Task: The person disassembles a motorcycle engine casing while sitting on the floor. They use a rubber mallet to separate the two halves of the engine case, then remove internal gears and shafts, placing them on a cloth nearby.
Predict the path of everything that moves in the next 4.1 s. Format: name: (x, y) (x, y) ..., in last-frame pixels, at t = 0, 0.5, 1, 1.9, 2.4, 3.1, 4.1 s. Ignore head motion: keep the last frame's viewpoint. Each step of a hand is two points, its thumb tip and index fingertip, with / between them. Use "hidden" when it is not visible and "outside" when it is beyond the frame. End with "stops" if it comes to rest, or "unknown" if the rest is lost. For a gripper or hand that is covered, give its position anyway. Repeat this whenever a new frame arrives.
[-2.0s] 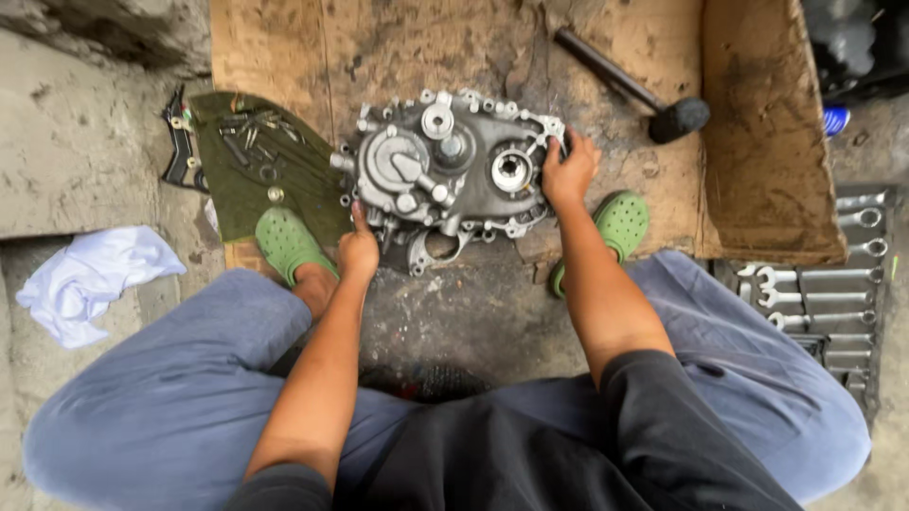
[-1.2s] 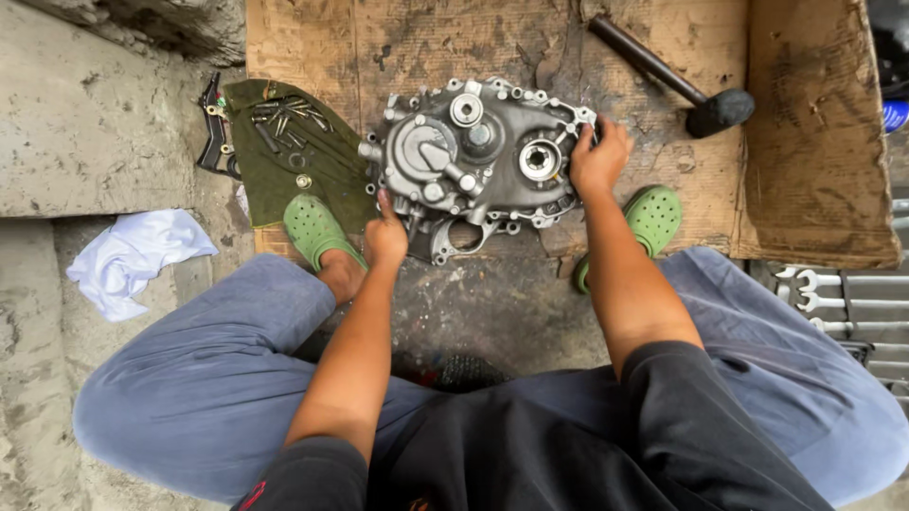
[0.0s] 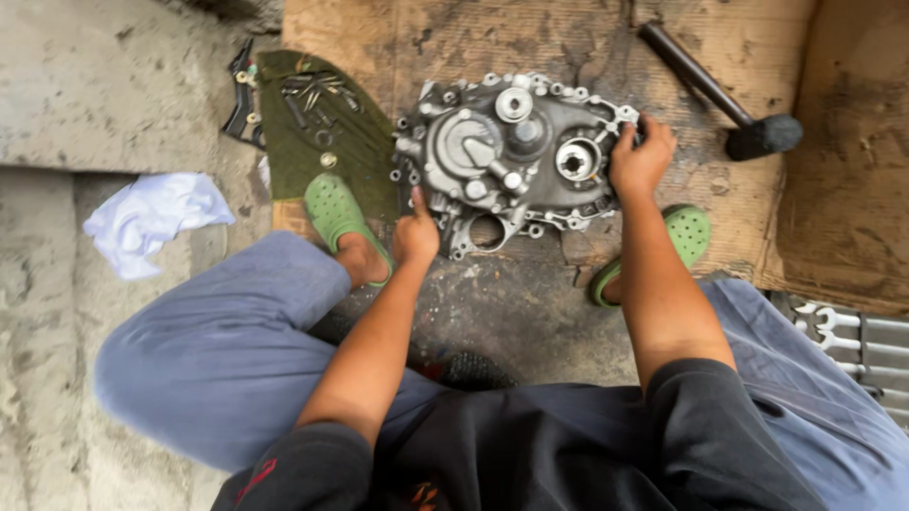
left hand: (417, 184)/(425, 228) (415, 176)/(426, 219) (414, 177)/(423, 222) (415, 181)/(420, 228) (399, 118)/(419, 146) (400, 129)/(394, 141) (398, 130)/(392, 137)
right hand: (628, 116)/(641, 104) (628, 118)/(643, 106) (630, 116)/(644, 104) (630, 120)/(644, 108) (637, 112)/(654, 129) (628, 111)/(646, 126) (630, 127)/(644, 135)

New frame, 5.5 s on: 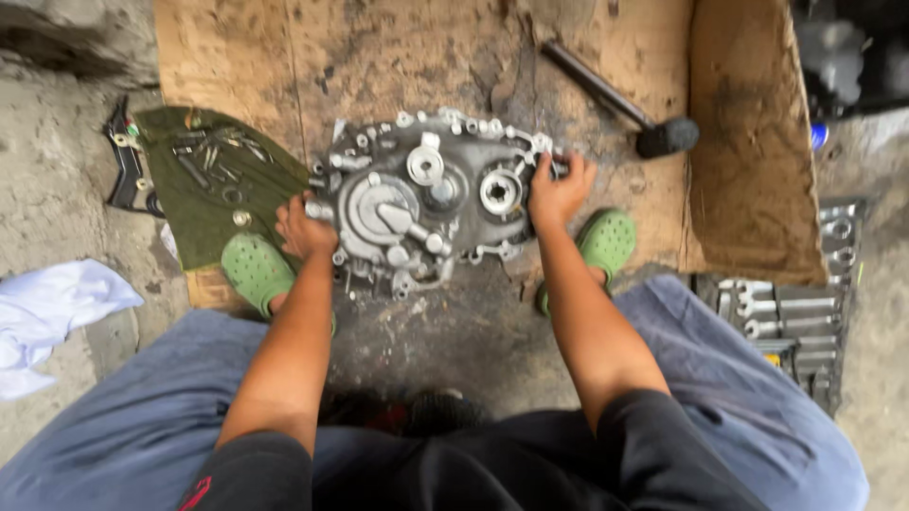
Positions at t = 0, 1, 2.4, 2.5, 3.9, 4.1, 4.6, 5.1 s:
left hand: (318, 208)/(305, 180) (298, 186)/(317, 172) (309, 174)/(320, 185) (308, 177)/(318, 189) (306, 172)/(310, 185) (304, 183)/(309, 197) (270, 174)/(310, 174) (324, 212)/(340, 249)
right hand: (546, 142)/(559, 149) (545, 144)/(560, 149) (546, 143)/(560, 151) (544, 146)/(556, 153) (555, 139)/(557, 152) (551, 140)/(554, 153) (542, 84)/(544, 86) (452, 111)/(484, 111)

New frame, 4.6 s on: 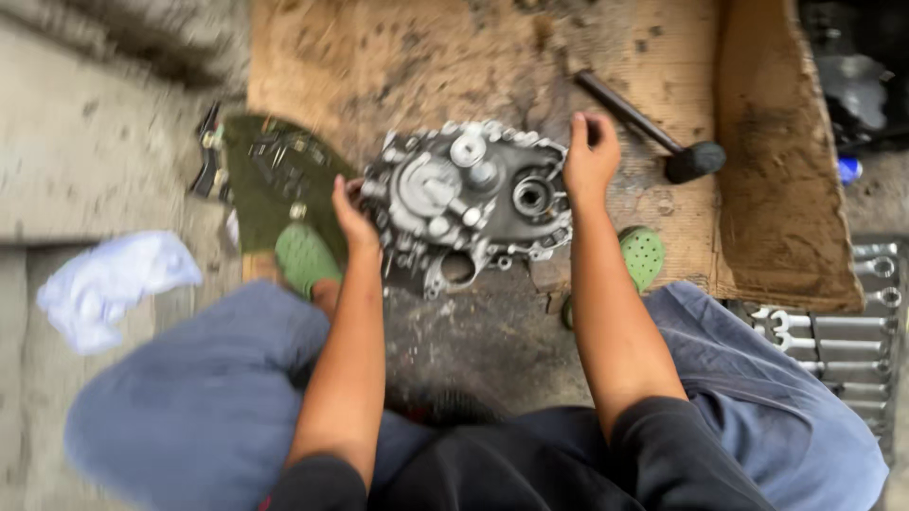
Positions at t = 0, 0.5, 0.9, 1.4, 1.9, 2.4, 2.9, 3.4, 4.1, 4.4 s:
silver domed engine case half with gear shafts: (469, 192) (471, 208) (473, 224) (474, 233) (503, 311) (544, 391) (523, 380) (514, 392) (676, 354) (694, 325)
left hand: (334, 168)/(366, 172) (372, 211)/(381, 250) (373, 204)/(386, 235) (375, 210)/(391, 230) (379, 293)/(391, 306) (427, 352)/(433, 372) (411, 349)/(422, 353) (411, 348)/(421, 353) (587, 278)/(564, 283) (646, 242)/(611, 242)
right hand: (576, 99)/(578, 104) (494, 126)/(522, 131) (512, 146)/(534, 163) (516, 149)/(533, 170) (578, 201)/(588, 232) (627, 272)/(630, 293) (602, 281)/(608, 300) (594, 305)/(597, 322) (761, 322)/(755, 351) (778, 326)/(764, 353)

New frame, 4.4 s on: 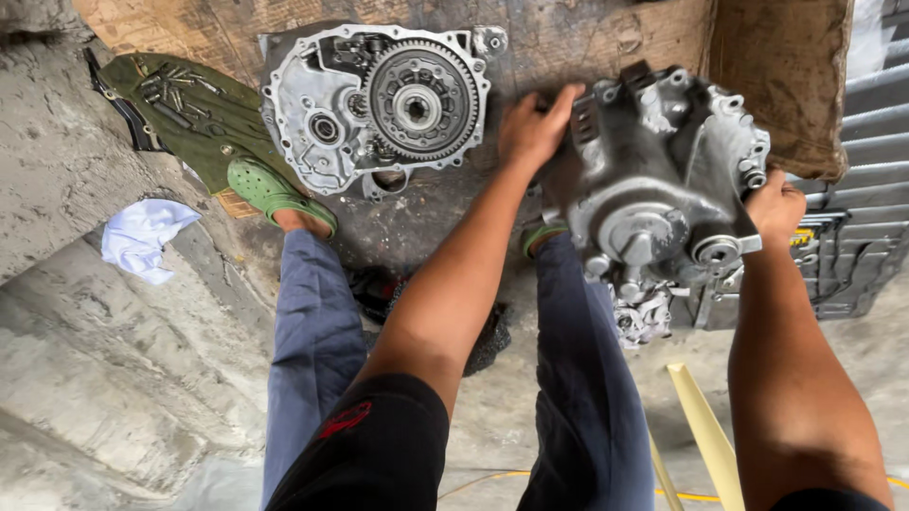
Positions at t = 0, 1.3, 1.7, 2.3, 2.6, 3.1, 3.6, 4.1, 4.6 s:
silver domed engine case half with gear shafts: (656, 177) (660, 148) (636, 154) (632, 155) (640, 148) (638, 147) (625, 151) (587, 160) (565, 172)
left hand: (583, 94)/(559, 83) (650, 72)/(639, 27) (641, 214)/(618, 154) (601, 225)/(572, 173) (604, 207)/(574, 155) (610, 217)/(580, 165) (583, 223)/(557, 175) (553, 242)/(524, 197) (546, 247)/(517, 211)
right hand: (778, 155)/(755, 186) (756, 169)/(740, 195) (747, 164)/(731, 189) (761, 171)/(750, 189) (797, 143)/(790, 168) (785, 119)/(782, 144) (768, 125)/(767, 147) (739, 134)/(736, 152) (707, 158)/(698, 165)

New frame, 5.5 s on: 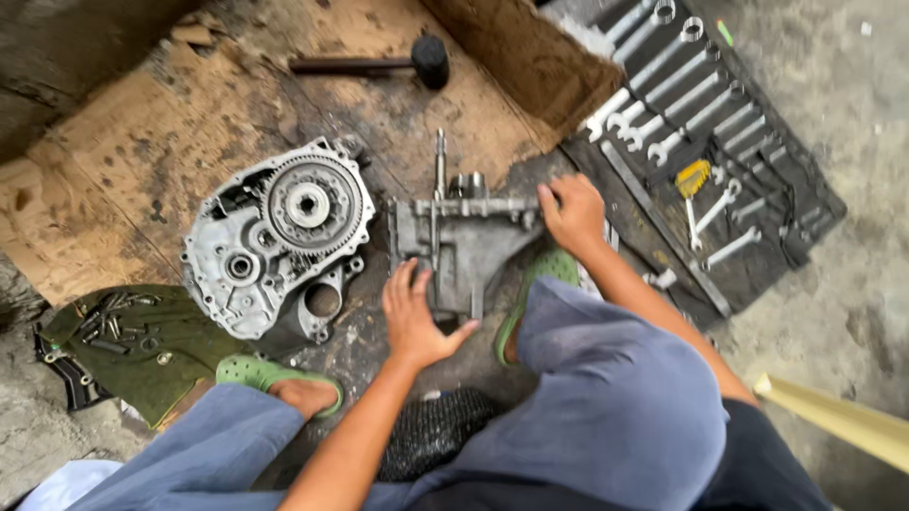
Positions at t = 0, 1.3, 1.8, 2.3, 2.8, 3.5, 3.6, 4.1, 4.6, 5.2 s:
silver domed engine case half with gear shafts: (462, 248) (505, 259) (512, 227) (496, 154) (492, 140) (464, 132) stops
left hand: (472, 318)/(424, 269) (452, 190)/(440, 213) (453, 186)/(443, 226) (442, 120)/(431, 152) (449, 115)/(431, 125) (147, 201)/(145, 200) (79, 240)/(78, 237) outside outside outside
right hand: (545, 190)/(556, 197) (566, 220)/(530, 221) (585, 190)/(548, 186) (567, 126)/(537, 116) (609, 129)/(625, 110) (634, 27)/outside outside (272, 236)/(224, 195) (298, 242)/(233, 211) (299, 242)/(228, 215)

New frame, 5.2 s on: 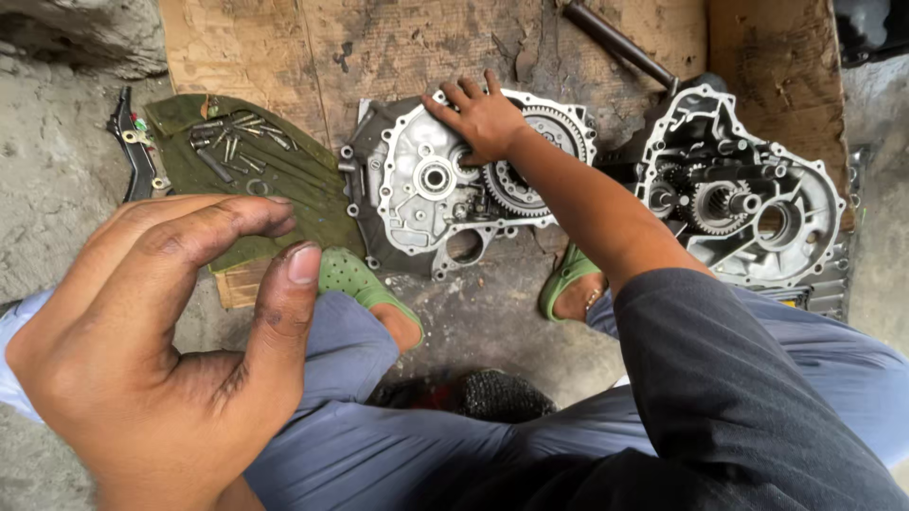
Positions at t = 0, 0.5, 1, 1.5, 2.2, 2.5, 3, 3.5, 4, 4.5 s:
left hand: (299, 239)/(261, 226) (326, 257)/(257, 216) (288, 287)/(225, 247) (245, 276)/(200, 247) (269, 241)/(235, 223) (263, 264)/(235, 252) (259, 252)/(238, 243) (293, 167)/(281, 158) (273, 154)/(252, 151) (330, 153)/(317, 157)
right hand: (465, 168)/(424, 99) (471, 170)/(429, 102) (471, 167)/(425, 101) (472, 166)/(421, 99) (469, 169)/(421, 94) (472, 153)/(466, 74) (522, 115)/(540, 92) (458, 195)/(461, 173) (447, 211)/(457, 187) (436, 178)/(448, 153)

